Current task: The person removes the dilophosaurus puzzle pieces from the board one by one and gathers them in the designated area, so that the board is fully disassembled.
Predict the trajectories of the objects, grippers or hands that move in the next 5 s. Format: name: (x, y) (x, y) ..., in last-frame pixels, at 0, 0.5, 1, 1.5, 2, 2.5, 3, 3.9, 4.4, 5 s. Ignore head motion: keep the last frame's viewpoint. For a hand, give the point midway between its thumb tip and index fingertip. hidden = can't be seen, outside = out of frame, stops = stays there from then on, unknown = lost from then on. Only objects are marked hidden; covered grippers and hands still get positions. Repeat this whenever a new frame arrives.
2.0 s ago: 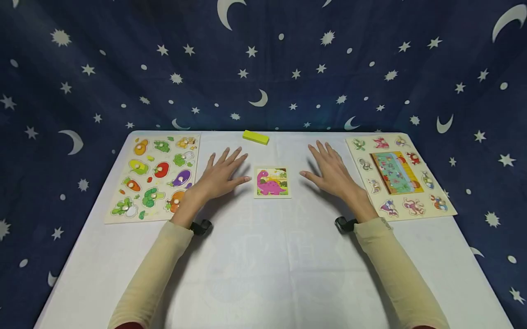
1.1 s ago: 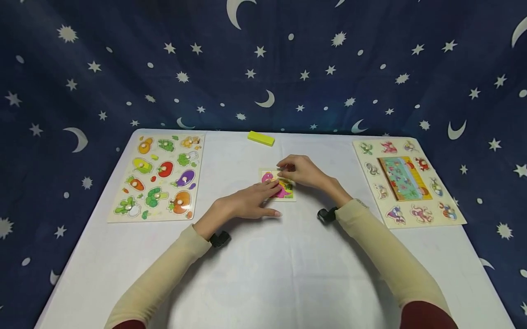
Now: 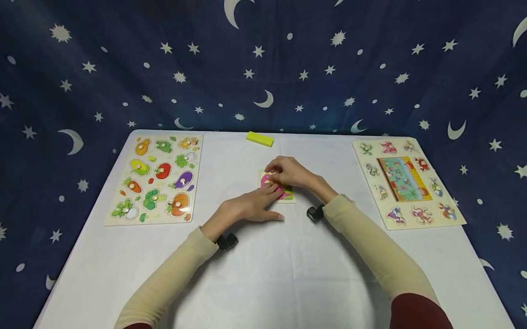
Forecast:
puzzle piece with pink dinosaur head: (268, 177) (268, 177) (270, 173) (293, 169) (308, 171) (312, 174) (311, 175) hidden hidden hidden
right hand: (270, 175) (269, 174) (274, 169) (295, 165) (311, 168) (313, 170) (312, 170) (279, 173) stops

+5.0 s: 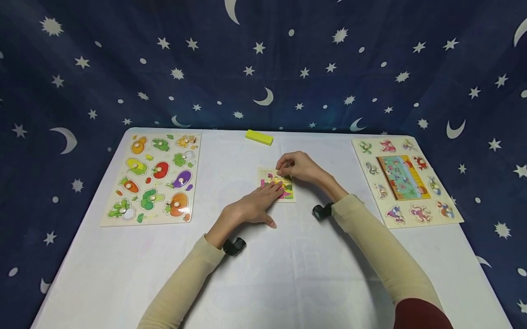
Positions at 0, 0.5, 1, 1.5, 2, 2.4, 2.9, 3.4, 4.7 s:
pale sky edge puzzle piece: (278, 175) (281, 171) (297, 171) (314, 171) (323, 172) (323, 173) hidden hidden hidden
right hand: (280, 172) (282, 167) (298, 166) (318, 166) (327, 168) (326, 169) (317, 167) (294, 170) (288, 171)

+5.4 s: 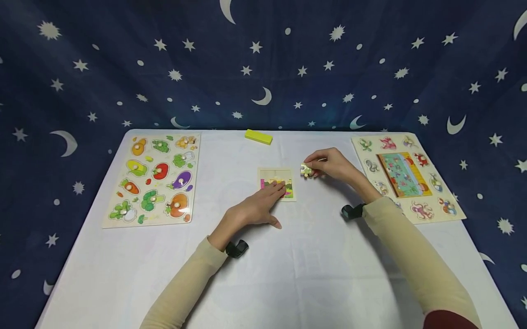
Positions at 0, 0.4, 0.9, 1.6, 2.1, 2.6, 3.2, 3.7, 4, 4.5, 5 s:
leafy corner puzzle piece: (306, 170) (325, 170) (336, 172) stops
puzzle piece with pink dinosaur neck: (265, 184) (265, 184) (265, 184) (265, 184) (265, 184) (265, 184) (265, 184) (266, 182) (266, 181) (274, 178) (294, 179)
right hand: (308, 164) (328, 164) (339, 167) (333, 163) (301, 166) (275, 173) (267, 179) (266, 181) (266, 179) (274, 174) (295, 175)

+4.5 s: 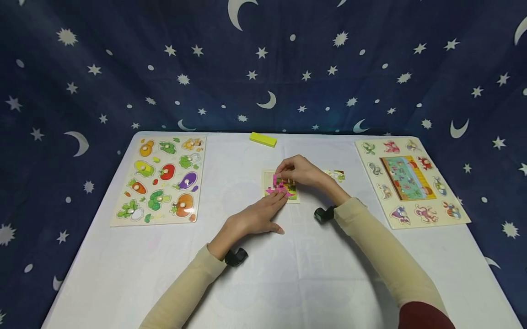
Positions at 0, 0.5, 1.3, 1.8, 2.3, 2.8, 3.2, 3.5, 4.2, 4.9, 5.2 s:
puzzle piece with pink dinosaur neck: (278, 180) (298, 181) (316, 185) (316, 186) hidden hidden hidden hidden hidden (316, 187) (316, 187)
pink and yellow center puzzle piece: (280, 186) (280, 186) (280, 186) (280, 186) (280, 186) (280, 186) (281, 187) (282, 186) (299, 184) (328, 187) (330, 187)
right hand: (278, 176) (298, 177) (318, 181) (316, 181) (290, 178) (281, 182) (282, 181) (281, 180) (298, 174) (330, 180) (333, 179)

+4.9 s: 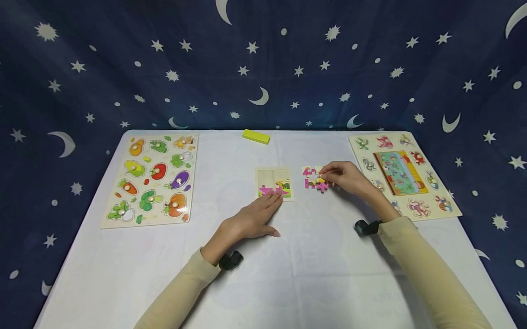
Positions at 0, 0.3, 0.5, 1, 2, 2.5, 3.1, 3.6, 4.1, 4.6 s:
yellow and green edge puzzle piece: (284, 184) (284, 184) (284, 184) (284, 184) (284, 184) (283, 184) (285, 181) (308, 178) (333, 180) (340, 183)
right hand: (323, 176) (327, 176) (326, 177) (326, 177) (285, 178) (284, 181) (285, 178) (308, 173) (334, 176) (340, 179)

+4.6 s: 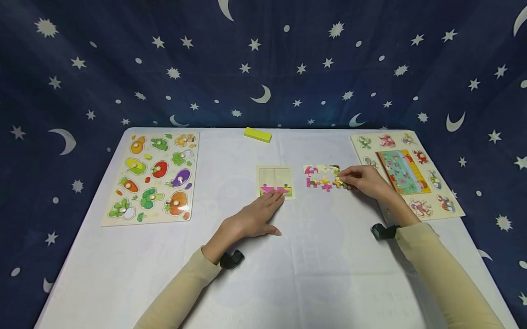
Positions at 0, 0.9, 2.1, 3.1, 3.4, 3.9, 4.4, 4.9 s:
pink and green corner puzzle piece: (265, 189) (265, 189) (265, 189) (270, 188) (286, 181) (308, 187) (314, 194) (314, 196)
right hand: (342, 178) (326, 177) (267, 185) (271, 180) (287, 174) (309, 180) (317, 187) (313, 186)

